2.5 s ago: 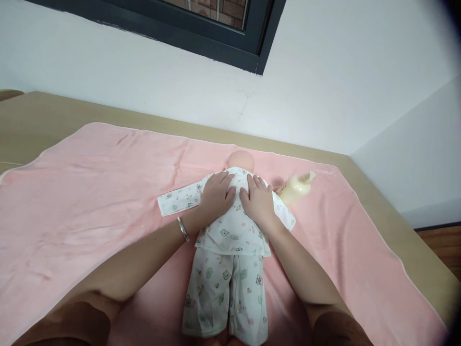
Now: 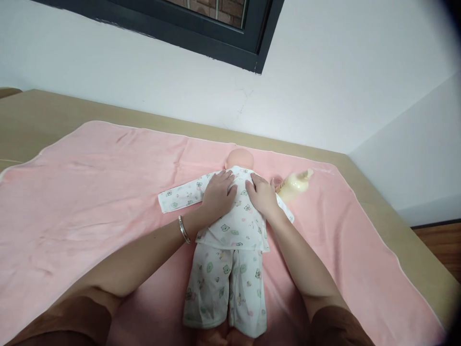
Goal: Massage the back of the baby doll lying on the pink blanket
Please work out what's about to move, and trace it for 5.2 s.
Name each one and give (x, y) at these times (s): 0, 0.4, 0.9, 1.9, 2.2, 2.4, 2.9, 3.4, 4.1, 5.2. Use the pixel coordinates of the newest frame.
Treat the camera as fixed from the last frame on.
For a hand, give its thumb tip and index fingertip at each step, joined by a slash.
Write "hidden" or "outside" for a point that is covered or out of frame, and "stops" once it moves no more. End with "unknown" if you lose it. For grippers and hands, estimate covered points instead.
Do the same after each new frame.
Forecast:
left hand: (234, 185)/(236, 176) (231, 185)/(226, 164) (230, 185)/(227, 166) (302, 181)/(298, 181) (289, 162)/(297, 173) (268, 175)/(283, 185) (217, 167)/(259, 172) (244, 206)/(279, 217) unknown
right hand: (248, 182)/(247, 176) (239, 188)/(240, 171) (238, 189)/(235, 176) (312, 179)/(303, 163) (308, 179)/(299, 165) (296, 181)/(299, 161) (189, 321)/(174, 278) (258, 238)/(279, 187) (236, 244)/(241, 188) (233, 191)/(243, 176)

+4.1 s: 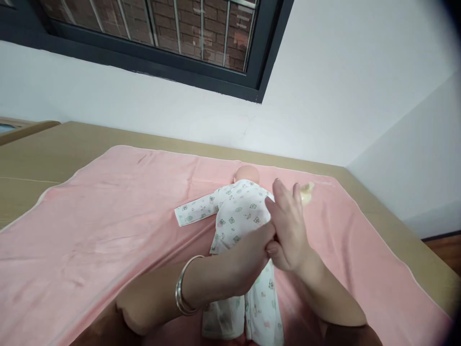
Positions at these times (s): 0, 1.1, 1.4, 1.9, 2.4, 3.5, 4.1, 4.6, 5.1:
right hand: (254, 246)/(256, 198) (243, 204)/(251, 189) (240, 206)/(233, 193) (233, 213)/(227, 199) (247, 197)/(261, 189) (251, 202)/(254, 191) (249, 204)/(253, 192) (251, 206)/(253, 193) (251, 198)/(253, 187)

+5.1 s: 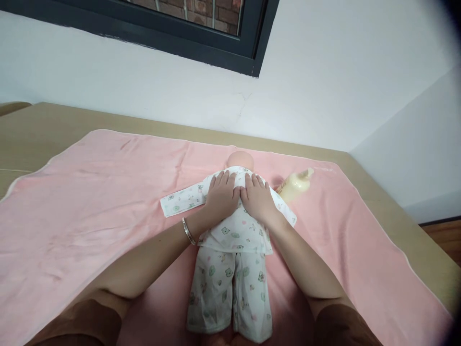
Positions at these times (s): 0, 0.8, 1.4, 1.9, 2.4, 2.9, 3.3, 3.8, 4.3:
left hand: (236, 188)/(235, 175) (238, 193)/(240, 183) (239, 191)/(236, 182) (239, 190)/(241, 183) (236, 187)/(236, 174) (238, 187)/(234, 173) (239, 188)/(239, 185) (238, 189)/(239, 183) (236, 189)/(237, 180)

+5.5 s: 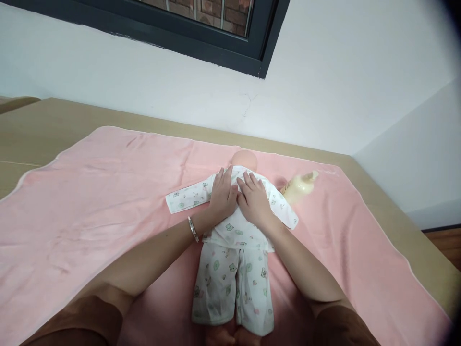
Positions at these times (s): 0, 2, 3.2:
left hand: (236, 184)/(233, 167) (239, 183)/(237, 169) (297, 176)/(316, 188)
right hand: (241, 192)/(237, 179) (260, 209)/(254, 183) (323, 178)/(318, 189)

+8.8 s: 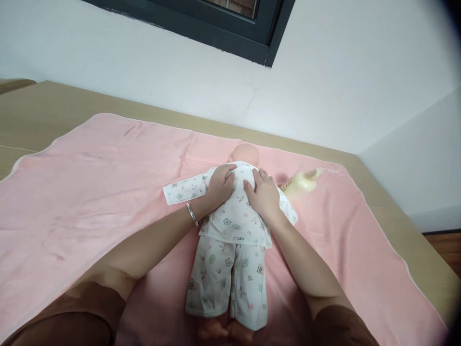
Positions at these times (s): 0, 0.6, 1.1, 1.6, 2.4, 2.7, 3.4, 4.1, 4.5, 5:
left hand: (231, 174)/(237, 167) (241, 180)/(237, 167) (243, 184)/(245, 179) (245, 182)/(243, 171) (243, 184)/(247, 176) (242, 182)/(241, 173) (242, 182)/(241, 169) (242, 182)/(243, 173) (244, 185)/(245, 181) (244, 183)/(246, 172)
right hand: (246, 180)/(253, 169) (248, 177)/(254, 169) (249, 183)/(252, 177) (249, 182)/(251, 170) (249, 184)/(252, 174) (250, 179)/(253, 181) (249, 179)/(253, 171) (248, 184)/(252, 174) (249, 185)/(255, 176) (248, 181)/(252, 168)

